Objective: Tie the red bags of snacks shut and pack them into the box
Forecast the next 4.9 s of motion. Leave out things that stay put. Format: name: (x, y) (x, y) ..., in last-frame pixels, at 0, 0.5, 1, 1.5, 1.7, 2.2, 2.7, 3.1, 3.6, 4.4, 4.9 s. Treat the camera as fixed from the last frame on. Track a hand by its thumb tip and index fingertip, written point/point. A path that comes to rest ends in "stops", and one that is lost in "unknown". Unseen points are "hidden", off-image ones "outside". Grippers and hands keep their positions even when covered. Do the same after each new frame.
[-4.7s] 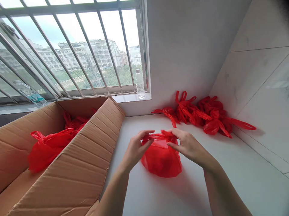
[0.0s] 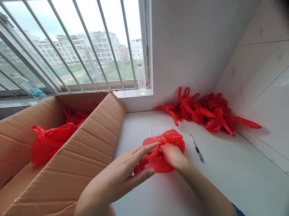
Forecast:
red plastic bag of snacks: (163, 152) (162, 151) (162, 150) (162, 149) (162, 149) (163, 146) (164, 145) (167, 151) (164, 151) (163, 152) (162, 147)
left hand: (153, 172)/(159, 147) (150, 164)/(153, 140) (150, 163)/(154, 139) (150, 163)/(154, 140) (149, 162)/(155, 142) (147, 162)/(139, 128) (151, 129)/(154, 134) (163, 138)/(160, 133) (161, 134)/(158, 130) (156, 130)/(160, 130) (143, 127)/(146, 127)
right hand: (160, 153)/(157, 155) (163, 147)/(160, 147) (163, 148)/(160, 147) (168, 145)/(165, 146) (173, 144)/(171, 145) (187, 127)/(194, 112) (182, 120)/(175, 125) (156, 135)/(156, 124) (163, 132)/(162, 141) (168, 142)/(168, 144) (187, 152)/(193, 158)

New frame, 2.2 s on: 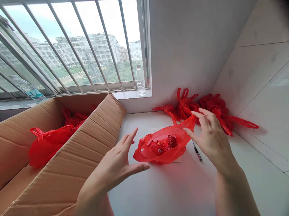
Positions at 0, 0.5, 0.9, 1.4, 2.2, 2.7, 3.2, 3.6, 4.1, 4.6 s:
red plastic bag of snacks: (162, 147) (162, 146) (166, 152) (163, 152) (162, 153) (161, 148) (158, 150) (160, 152) (161, 155) (161, 155)
left hand: (145, 163)/(138, 129) (149, 130)/(153, 135) (162, 139)/(159, 134) (159, 135)/(157, 131) (155, 131)/(159, 131) (142, 128)/(145, 129) (144, 130)/(137, 125) (160, 143)/(158, 147) (160, 147)/(154, 136) (160, 150)/(157, 140)
right hand: (185, 127)/(192, 113) (180, 121)/(173, 126) (155, 136)/(155, 125) (161, 133)/(160, 142) (167, 143)/(166, 145) (185, 153)/(191, 158) (187, 143)/(181, 130) (165, 147)/(156, 141) (165, 158)/(162, 136) (161, 159)/(159, 142)

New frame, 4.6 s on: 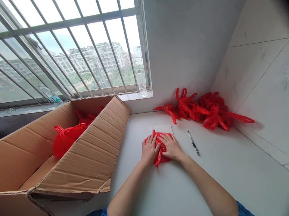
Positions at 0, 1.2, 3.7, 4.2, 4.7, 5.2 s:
red plastic bag of snacks: (160, 149) outside hidden (58, 141) stops
left hand: (159, 144)/(157, 136) (136, 210)/(138, 172) unknown
right hand: (160, 152)/(158, 138) (158, 178)/(152, 155) unknown

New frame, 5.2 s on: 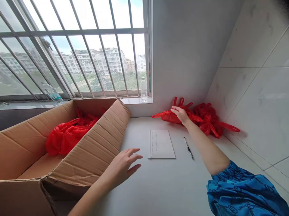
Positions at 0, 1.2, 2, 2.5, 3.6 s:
red plastic bag of snacks: (171, 117) (163, 144) (156, 146) (158, 147) (161, 150)
left hand: (138, 164)/(143, 159) (163, 148)/(160, 143) (146, 140)/(148, 140) (153, 147)/(154, 143) (152, 154)/(155, 156)
right hand: (171, 110)/(171, 107) (164, 141)/(163, 136) (169, 141)/(168, 143) (163, 146)/(163, 144) (167, 149)/(165, 150)

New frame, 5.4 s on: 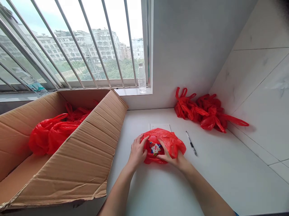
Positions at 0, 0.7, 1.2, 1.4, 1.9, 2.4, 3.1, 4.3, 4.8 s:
red snack packet with cartoon print: (155, 148) (160, 137) (157, 150) (157, 150) (160, 145) (158, 143) (164, 140) (160, 144) hidden
pink snack packet: hidden hidden hidden hidden hidden hidden hidden (171, 154) (173, 137)
left hand: (142, 150)/(149, 137) (155, 145)/(154, 141) (147, 142)/(149, 148) (147, 140)/(146, 150) (150, 143)/(148, 150) (148, 142)/(147, 147) (146, 143)/(145, 134) (148, 142)/(150, 135) (145, 141)/(148, 135)

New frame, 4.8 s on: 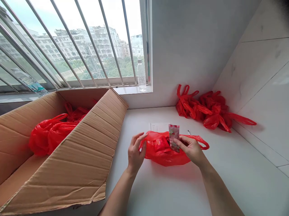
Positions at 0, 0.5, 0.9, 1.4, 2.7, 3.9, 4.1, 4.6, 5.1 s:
pink snack packet: (174, 137) (166, 142) (162, 148) (160, 156) (160, 161) (167, 150) (165, 148) (160, 160) (160, 161)
left hand: (145, 142)/(148, 135) (152, 148)/(153, 148) (149, 144)/(150, 150) (150, 144)/(148, 150) (145, 143)/(147, 151) (142, 144)/(147, 143) (149, 146)/(152, 140) (149, 144)/(150, 149) (147, 144)/(149, 150)
right hand: (174, 141)/(173, 144) (164, 142)/(162, 140) (171, 137)/(166, 140) (161, 152)/(160, 156) (161, 155)/(164, 163) (167, 151)/(168, 154) (164, 153)/(162, 156) (160, 150)/(157, 153) (159, 154)/(158, 155)

